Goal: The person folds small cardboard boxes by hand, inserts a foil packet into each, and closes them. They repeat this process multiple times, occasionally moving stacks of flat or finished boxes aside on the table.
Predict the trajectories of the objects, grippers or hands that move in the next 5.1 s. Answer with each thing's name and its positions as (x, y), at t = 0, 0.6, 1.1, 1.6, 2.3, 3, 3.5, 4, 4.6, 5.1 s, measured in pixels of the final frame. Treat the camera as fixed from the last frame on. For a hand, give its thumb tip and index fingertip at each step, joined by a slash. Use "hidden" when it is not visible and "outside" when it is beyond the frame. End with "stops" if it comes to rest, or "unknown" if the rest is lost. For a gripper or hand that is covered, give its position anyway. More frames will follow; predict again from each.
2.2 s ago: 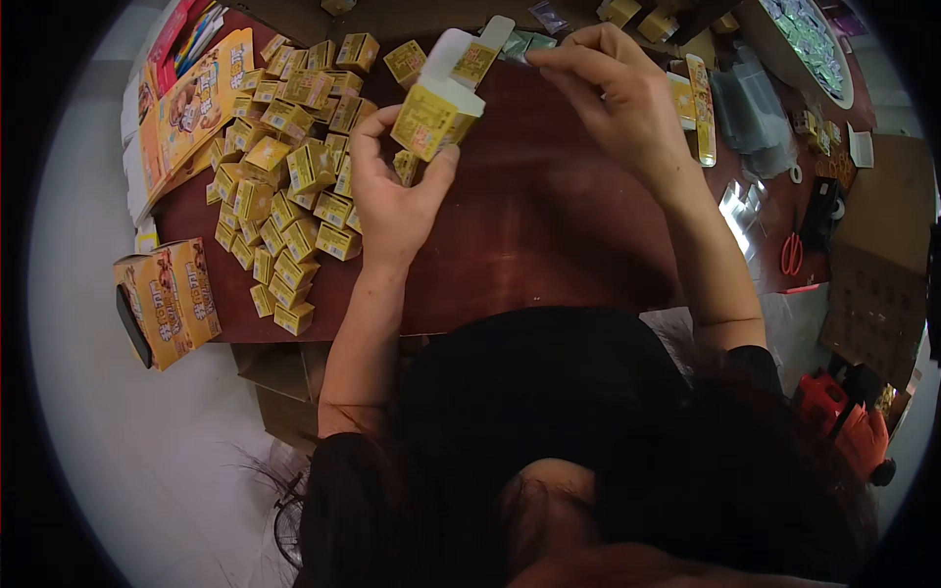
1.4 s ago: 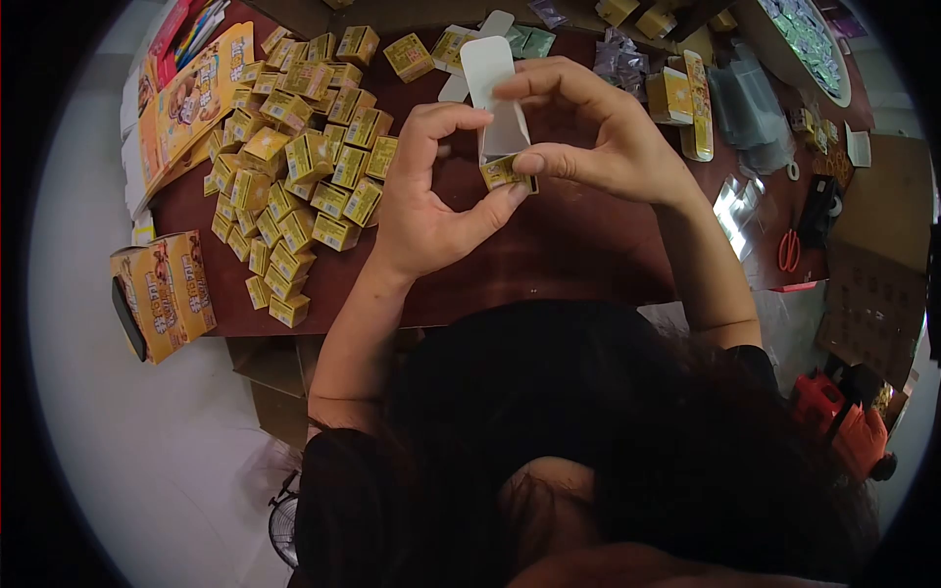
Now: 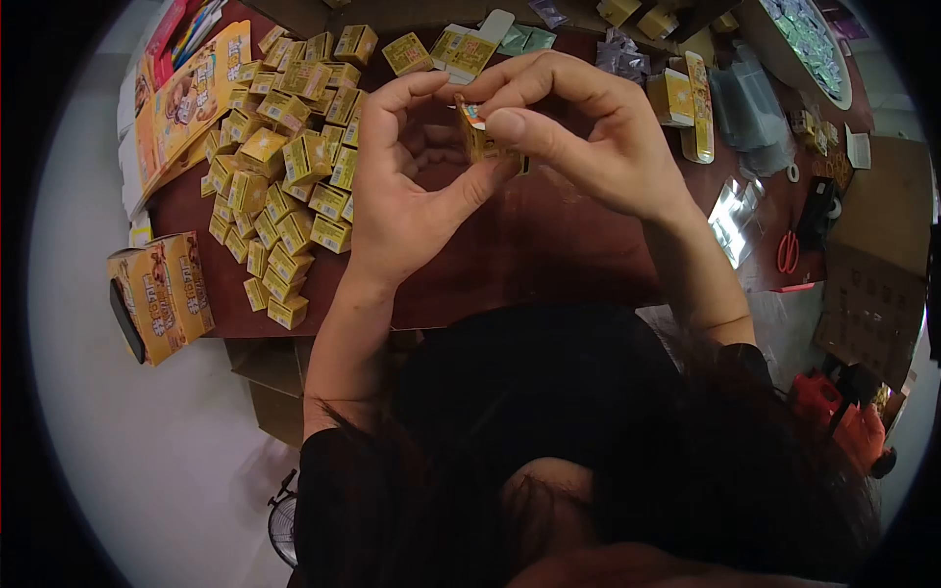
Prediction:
small yellow cardboard box: (493, 135) (488, 141) (494, 147) (519, 64) (400, 80) stops
small yellow cardboard box: (407, 54) (407, 54) (407, 54) (414, 42) (368, 85) stops
small yellow cardboard box: (465, 53) (465, 53) (465, 53) (465, 53) (448, 44) (480, 226) (473, 264) (510, 212) (521, 188) (529, 181)
left hand: (503, 165)/(448, 77) (496, 166)/(454, 88) (497, 161)/(476, 110) (403, 63)/(418, 20) (377, 57)/(361, 6) (501, 137)/(485, 112) (458, 252)/(445, 224) (470, 193)/(469, 183) (528, 220)/(509, 149) (528, 206)/(515, 152)
right hand: (504, 138)/(493, 109) (506, 96)/(493, 79) (518, 192)/(507, 112) (526, 105)/(539, 39) (424, 73)/(437, 2) (549, 128)/(521, 81) (501, 188)/(503, 156) (538, 191)/(547, 168) (541, 242)/(527, 127) (542, 209)/(522, 142)

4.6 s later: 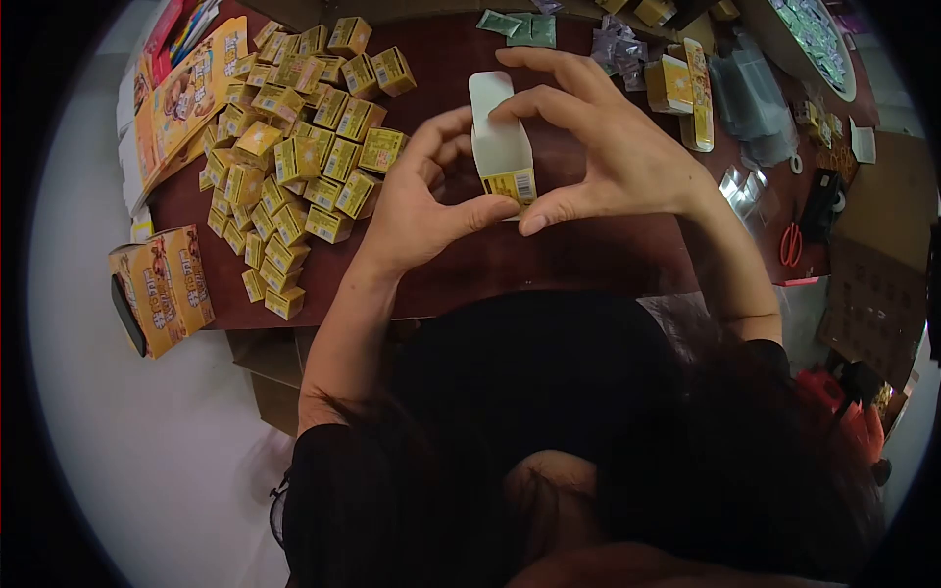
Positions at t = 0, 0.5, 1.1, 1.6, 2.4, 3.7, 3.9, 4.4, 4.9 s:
small yellow cardboard box: (506, 173) (514, 166) (514, 152) (501, 134) (453, 96) (502, 138) (501, 139) (490, 156) (303, 115)
green foil packet: (498, 22) (498, 22) (498, 22) (498, 22) (492, 76) hidden hidden hidden hidden
left hand: (516, 206)/(498, 136) (517, 193)/(502, 138) (512, 169)/(472, 112) (507, 147)/(479, 100) (466, 124)/(423, 78) (505, 161)/(456, 85) (500, 163)/(454, 83) (479, 192)/(463, 123) (295, 119)/(280, 79)
right hand: (529, 229)/(513, 113) (529, 196)/(509, 128) (511, 134)/(512, 121) (523, 140)/(515, 121) (499, 75)/(490, 56) (502, 138)/(505, 109) (495, 124)/(496, 106) (499, 200)/(476, 105) (673, 100)/(724, 50)

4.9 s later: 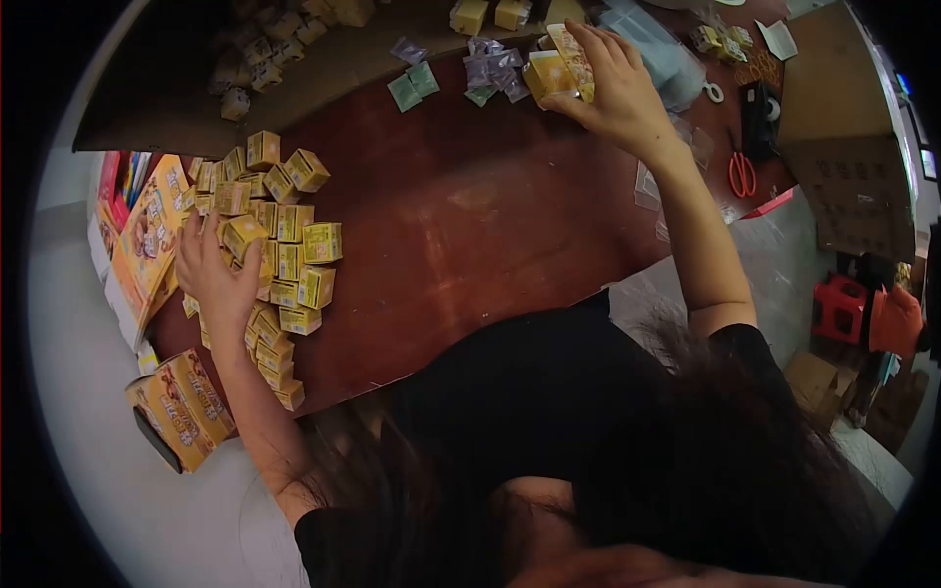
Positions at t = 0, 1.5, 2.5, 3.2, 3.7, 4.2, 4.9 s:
stack of flat box blanks: (560, 73) (477, 102) (397, 142) (382, 122) (414, 107) (413, 166) (391, 135)
flat yellow box blank: hidden hidden hidden hidden hidden (431, 208) (400, 171)
left hand: (240, 239)/(216, 210) (446, 117)/(432, 97) (404, 155)/(354, 116) (412, 152)/(354, 105) (426, 120)/(363, 82) (432, 201)/(388, 165) (401, 186)/(374, 166)
right hand: (547, 94)/(573, 21) (555, 106)/(550, 112) (523, 75)/(522, 35) (435, 164)/(426, 111) (433, 89)/(447, 65) (445, 192)/(460, 134) (446, 156)/(447, 104)

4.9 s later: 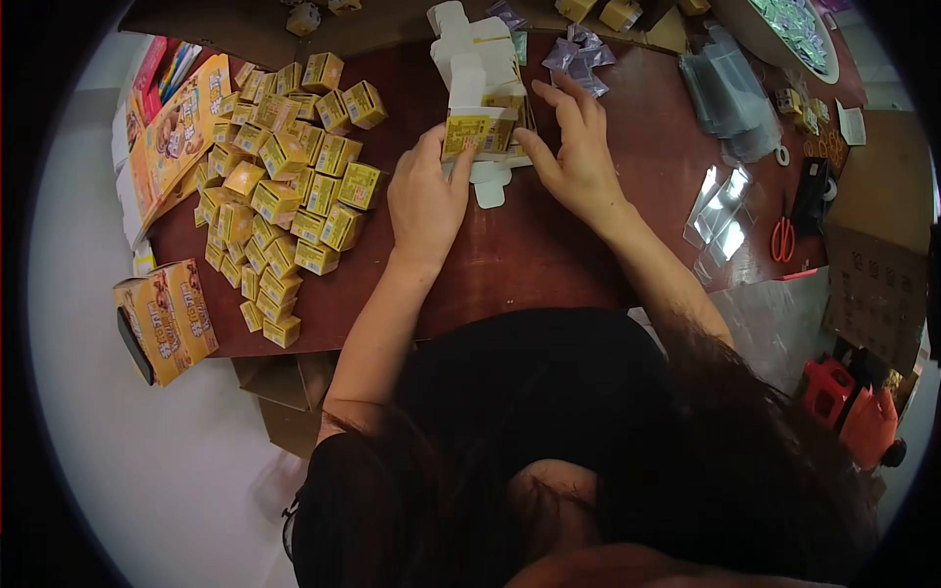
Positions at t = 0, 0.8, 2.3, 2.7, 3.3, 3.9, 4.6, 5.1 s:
stack of flat box blanks: (491, 106) (491, 106) (486, 93) (492, 94) (512, 110) (494, 82) (487, 90) (489, 66)
flat yellow box blank: (469, 134) (493, 148) (481, 111) (471, 110) hidden hidden hidden hidden
left hand: (466, 149)/(442, 121) (519, 163)/(465, 94) (484, 81)/(479, 66) (479, 73)/(476, 59) (467, 74)/(516, 56) (526, 196)/(526, 114) (489, 113)/(457, 77) (466, 123)/(451, 96)
right hand: (522, 133)/(540, 82) (500, 141)/(518, 81) (495, 101)/(510, 55) (499, 116)/(509, 65) (515, 115)/(528, 90) (455, 47)/(508, 8) (469, 49)/(517, 7) (493, 10)/outside

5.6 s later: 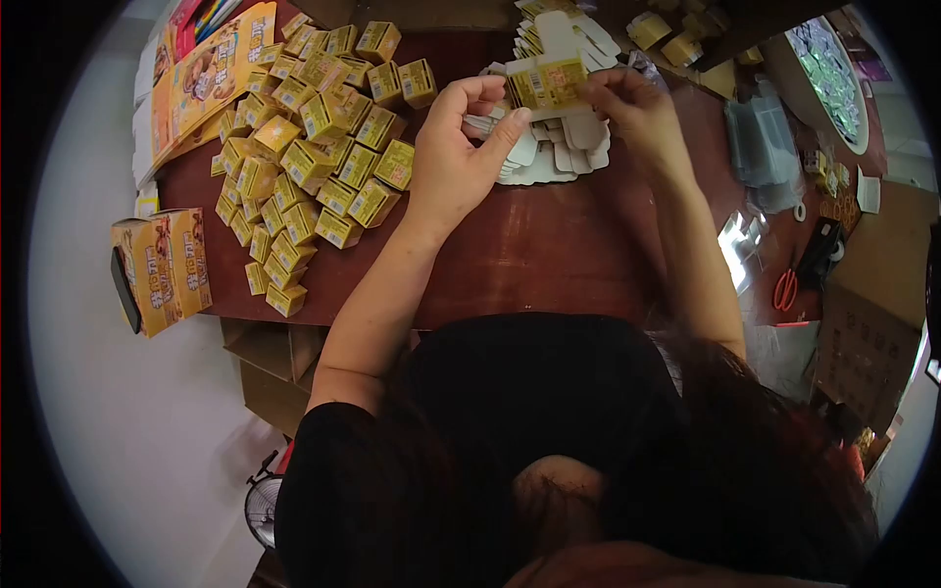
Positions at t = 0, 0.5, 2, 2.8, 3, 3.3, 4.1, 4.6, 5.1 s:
small yellow cardboard box: (547, 84) (550, 134) (558, 151) (557, 102) (563, 98) (547, 88) (569, 160) (573, 169) (575, 183)
left hand: (525, 118)/(505, 90) (495, 147)/(552, 98) (562, 180)/(560, 115) (565, 132)/(547, 86) (561, 129)/(545, 88) (557, 122)/(528, 77) (560, 172)/(540, 108) (561, 166)/(538, 102) (568, 191)/(565, 162)
right hand: (586, 87)/(586, 88) (601, 125)/(586, 138) (581, 142)/(569, 126) (569, 104)/(560, 99) (572, 95)/(547, 115) (553, 91)/(578, 57) (584, 180)/(576, 120) (591, 148)/(586, 126) (583, 202)/(593, 181)

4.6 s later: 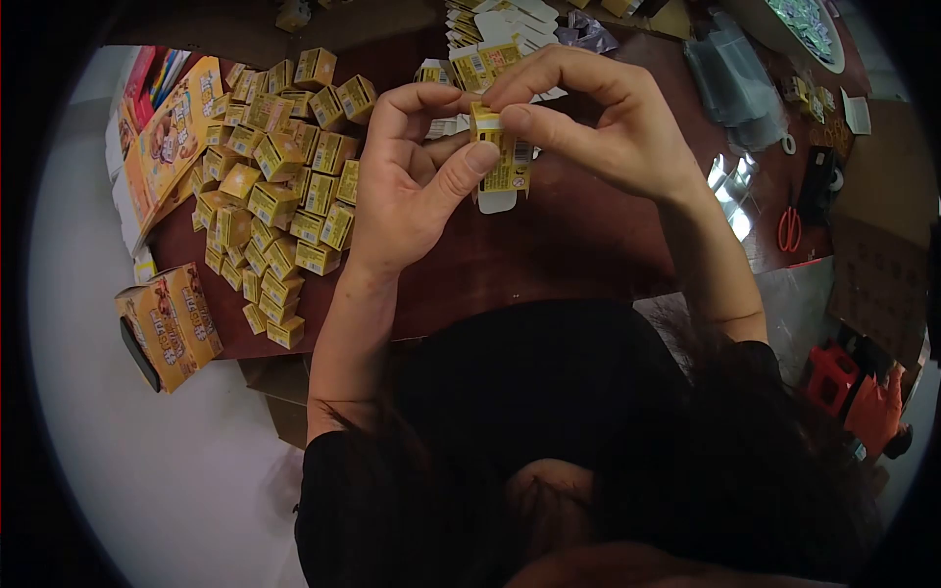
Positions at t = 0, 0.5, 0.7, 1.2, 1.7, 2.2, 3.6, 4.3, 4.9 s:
small yellow cardboard box: (503, 151) (517, 165) (486, 159) (445, 126) (511, 150) (513, 143) (513, 148) (506, 156) (482, 181)
purple foil packet: hidden (604, 87) (603, 81) (568, 112) (545, 117) (515, 125) hidden hidden hidden
left hand: (487, 152)/(453, 92) (511, 174)/(502, 145) (490, 178)/(474, 123) (440, 131)/(420, 95) (516, 179)/(478, 111) (522, 188)/(477, 102) (519, 193)/(492, 127) (516, 186)/(459, 96) (488, 190)/(462, 140)
right hand: (515, 125)/(506, 102) (531, 182)/(533, 158) (583, 86)/(604, 49) (604, 102)/(597, 86) (545, 111)/(531, 53) (540, 184)/(524, 90) (533, 196)/(530, 118) (509, 125)/(508, 103) (501, 224)/(483, 151)

